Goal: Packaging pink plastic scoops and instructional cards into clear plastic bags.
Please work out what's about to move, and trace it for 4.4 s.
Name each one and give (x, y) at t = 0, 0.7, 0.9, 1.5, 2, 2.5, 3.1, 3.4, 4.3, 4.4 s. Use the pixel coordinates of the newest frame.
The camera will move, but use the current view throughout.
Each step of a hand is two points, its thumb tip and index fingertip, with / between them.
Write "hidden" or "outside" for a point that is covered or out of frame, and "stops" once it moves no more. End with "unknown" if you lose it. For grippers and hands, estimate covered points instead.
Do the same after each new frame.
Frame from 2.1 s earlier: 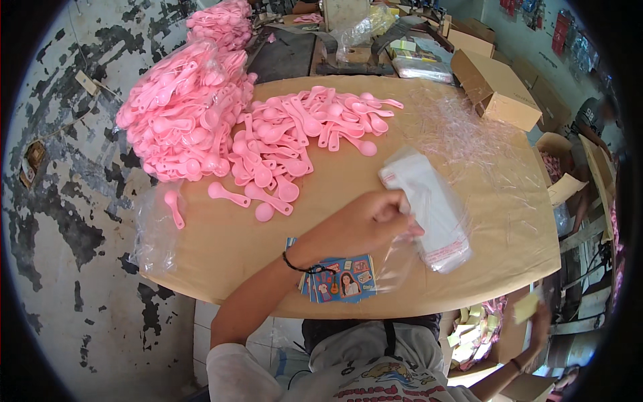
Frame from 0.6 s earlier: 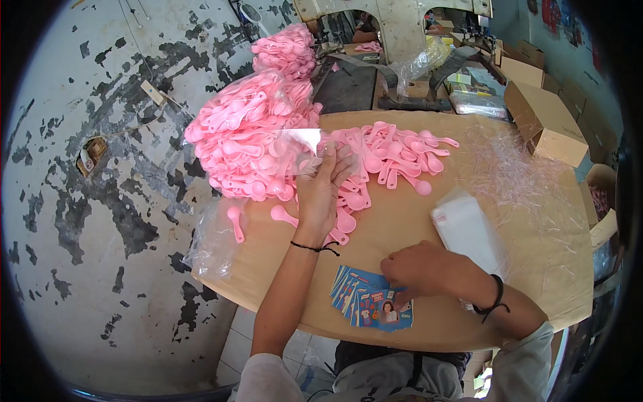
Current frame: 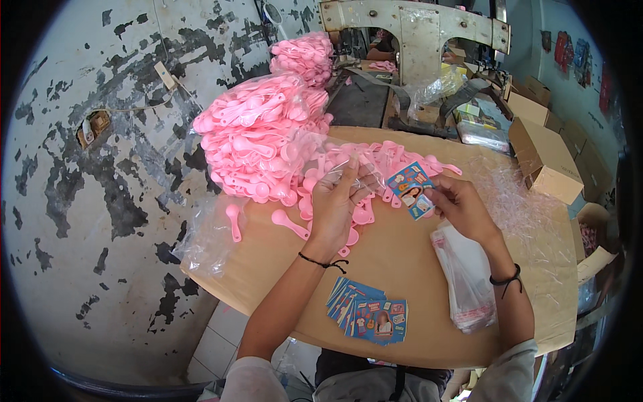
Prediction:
clear plastic bag: (337, 166) (341, 159) (351, 168) (352, 171) (355, 173) (374, 183) (377, 186) stops
blue printed instruction card: (413, 191) (398, 198) (401, 195) (413, 177) (413, 189) (425, 191) (417, 193) (419, 185) stops
left hand: (351, 160)/(363, 166) (365, 166)/(374, 166) (374, 171)/(381, 168) (359, 164)/(365, 161) (353, 164)/(362, 157) (377, 173)/(386, 168) (379, 176)/(387, 172) (383, 176)/(391, 173) (385, 180)/(396, 179) (386, 180)/(396, 178)
right hand: (428, 193)/(426, 197) (415, 203)/(411, 200) (416, 198)/(412, 199) (426, 182)/(422, 179) (424, 188)/(418, 187) (420, 193)/(416, 174) (414, 197)/(411, 184) (414, 196)/(414, 180) (416, 199)/(415, 185) (418, 199)/(417, 187)

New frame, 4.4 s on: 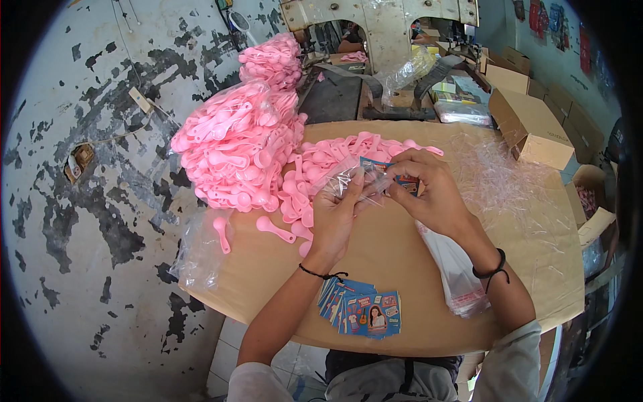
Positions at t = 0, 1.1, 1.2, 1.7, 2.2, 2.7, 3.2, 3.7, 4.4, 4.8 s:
clear plastic bag: (352, 179) (345, 177) (339, 176) (328, 169) (325, 172) (327, 170) (321, 168) (334, 175) (369, 190) (328, 172)
blue printed instruction card: (390, 178) (393, 178) (396, 182) (404, 165) (388, 170) (389, 168) (387, 175) (384, 192) (366, 188) (310, 174)
left hand: (357, 174)/(369, 170) (349, 170)/(357, 165) (349, 168)/(356, 162) (329, 164)/(334, 155) (325, 164)/(334, 155) (327, 164)/(329, 152) (325, 164)/(329, 155) (350, 174)/(352, 165) (347, 170)/(357, 147) (336, 176)/(333, 153)
right hand: (392, 188)/(390, 176) (393, 183)/(392, 174) (398, 182)/(397, 175) (411, 165)/(407, 153) (397, 170)/(393, 161) (397, 170)/(396, 163) (394, 174)/(392, 165) (389, 193)/(388, 191) (378, 192)/(377, 190) (424, 144)/(421, 137)

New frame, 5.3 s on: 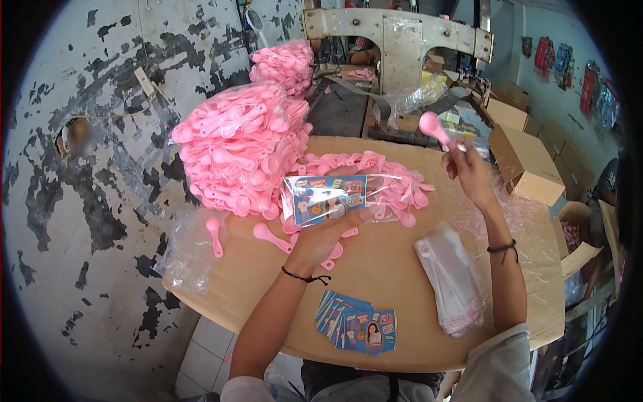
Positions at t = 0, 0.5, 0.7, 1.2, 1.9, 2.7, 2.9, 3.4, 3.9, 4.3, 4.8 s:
clear plastic bag: (340, 199) (345, 199) (347, 197) (342, 189) (434, 179) (399, 239) (395, 239) (376, 254) (381, 236) (385, 234) (388, 231)
blue printed instruction card: (327, 199) (329, 201) (326, 201) (315, 195) (418, 181) (398, 255) (393, 257) (368, 270) (379, 251) (382, 250) (386, 242)
pink plastic scoop: (439, 133) (421, 161) (412, 175) (426, 172) (428, 186) (394, 233) (393, 229) (383, 227) (375, 226) (382, 222) (386, 213)
left hand: (369, 212)/(357, 169) (362, 216)/(346, 169) (360, 214)/(341, 175) (348, 200)/(329, 167) (366, 202)/(363, 179) (389, 219)/(398, 213) (378, 209)/(389, 204) (373, 227)/(386, 215) (368, 203)/(380, 200) (376, 211)/(384, 210) (375, 204)/(383, 201)
right hand: (453, 146)/(447, 144) (415, 183)/(406, 169) (406, 193)/(398, 183) (445, 167)/(438, 174) (450, 175)/(449, 173) (408, 203)/(403, 196) (407, 200)/(403, 189) (397, 216)/(396, 207) (480, 158)/(472, 159) (481, 162)/(472, 150) (394, 214)/(389, 205)

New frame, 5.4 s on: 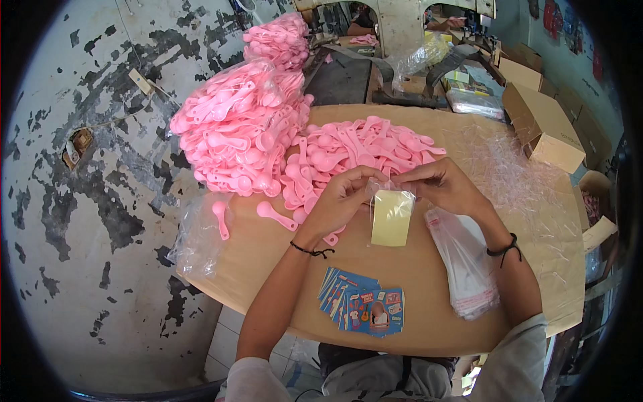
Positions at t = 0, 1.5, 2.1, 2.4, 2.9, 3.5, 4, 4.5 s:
clear plastic bag: (392, 212) (559, 306) hidden hidden hidden hidden hidden hidden
blue printed instruction card: (392, 218) (556, 316) hidden hidden hidden hidden hidden hidden
clear plastic bag: hidden (464, 254) (473, 260) (470, 254) (477, 192) (336, 161) (317, 153) (314, 131)
blue printed instruction card: (375, 310) (375, 310) (375, 310) (375, 310) (375, 310) (372, 311) (412, 167) (374, 172)
left hand: (376, 184)/(385, 177) (402, 217)/(409, 206) (446, 272)/(464, 262) (445, 276)/(464, 268) (455, 271)/(466, 247) (348, 151)/(354, 141) (335, 142)/(348, 138) (360, 156)/(370, 154)
right hand: (407, 188)/(395, 180) (563, 295)/(562, 284) (482, 248)/(488, 239) (483, 245)/(492, 249) (488, 186)/(488, 197) (385, 307)/(387, 285) (421, 178)/(420, 175) (387, 175)/(386, 177)

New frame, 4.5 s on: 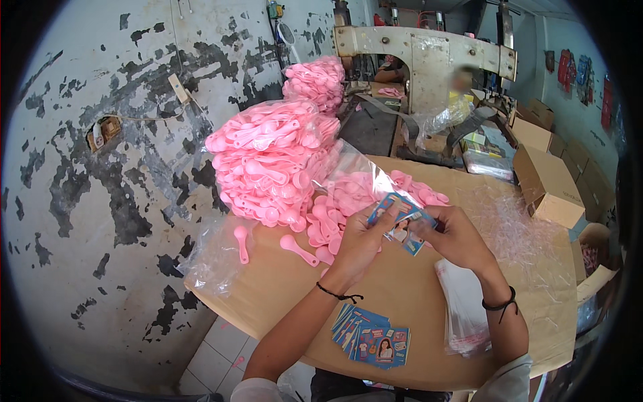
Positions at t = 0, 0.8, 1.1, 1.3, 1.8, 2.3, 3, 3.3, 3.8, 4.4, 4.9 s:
clear plastic bag: (357, 181) (370, 222) (316, 193) (324, 198) (374, 211) (446, 211) (423, 246) (420, 253) (418, 248) (412, 263) (402, 259)
blue printed instruction card: (402, 223) (356, 218) (300, 190) (306, 196) (350, 211) (429, 214) (417, 255) (413, 269) (412, 267) (403, 279) (395, 275)
pink plastic scoop: hidden hidden (376, 244) (387, 231) (421, 213) (465, 212) (431, 232) (424, 243) (426, 251) (419, 268) (415, 250)
left hand: (392, 208)/(399, 207) (395, 217)/(403, 190) (334, 187)/(330, 158) (340, 192)/(338, 162) (373, 208)/(376, 179) (377, 209)/(385, 197) (420, 262)/(417, 235) (423, 262)/(430, 248) (407, 227)/(418, 220) (402, 244)/(411, 234) (398, 220)/(411, 212)
right hand: (413, 227)/(411, 228) (394, 213)/(391, 213) (376, 254)/(377, 244) (382, 245)/(384, 232) (437, 212)/(430, 205) (465, 212)/(465, 208) (433, 227)/(435, 214) (434, 219)/(430, 209) (436, 217)/(435, 210) (421, 235)/(422, 227) (502, 203)/(494, 202)

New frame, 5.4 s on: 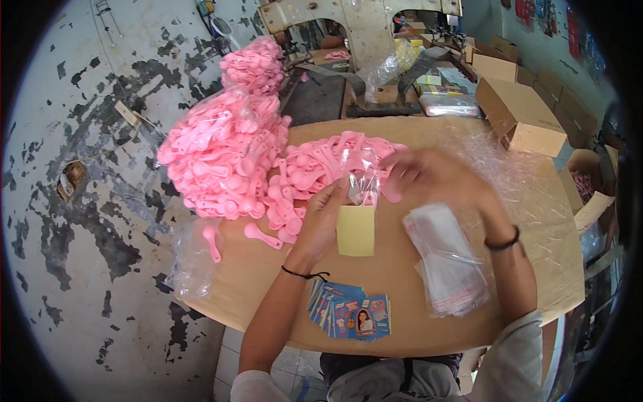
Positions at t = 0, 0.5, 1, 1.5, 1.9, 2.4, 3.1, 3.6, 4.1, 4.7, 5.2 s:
clear plastic bag: (358, 206) (352, 207) (365, 215) (367, 226) (365, 218) (560, 161) hidden hidden hidden hidden hidden
blue printed instruction card: (356, 230) (355, 224) (366, 222) (365, 233) (365, 226) (554, 179) hidden hidden hidden hidden hidden
pink plastic scoop: (370, 199) (359, 188) (365, 181) (371, 197) (374, 186) hidden hidden hidden hidden hidden hidden
clear plastic bag: (448, 261) (448, 261) (448, 261) (448, 261) (448, 261) (448, 261) (451, 263) (382, 207) (287, 169) (314, 180) (302, 183)
blue printed instruction card: (362, 317) (362, 317) (362, 317) (362, 317) (362, 317) (362, 317) (362, 317) (362, 317) (360, 310) (387, 184) (369, 152)
left hand: (346, 185)/(362, 187) (330, 171)/(358, 167) (344, 185)/(353, 172) (343, 202)/(362, 194) (354, 208)/(340, 204) (379, 231)/(380, 205) (430, 264)/(438, 261) (378, 197)/(392, 178) (299, 161)/(308, 151) (320, 166)/(330, 156) (343, 176)/(350, 169)
right hand: (400, 177)/(393, 164) (362, 194)/(356, 186) (384, 177)/(367, 173) (399, 189)/(380, 191) (393, 176)/(386, 182) (595, 138)/(584, 118) (574, 284)/(574, 271) (411, 202)/(406, 199) (358, 307)/(359, 279) (387, 186)/(386, 187) (377, 144)/(374, 148)

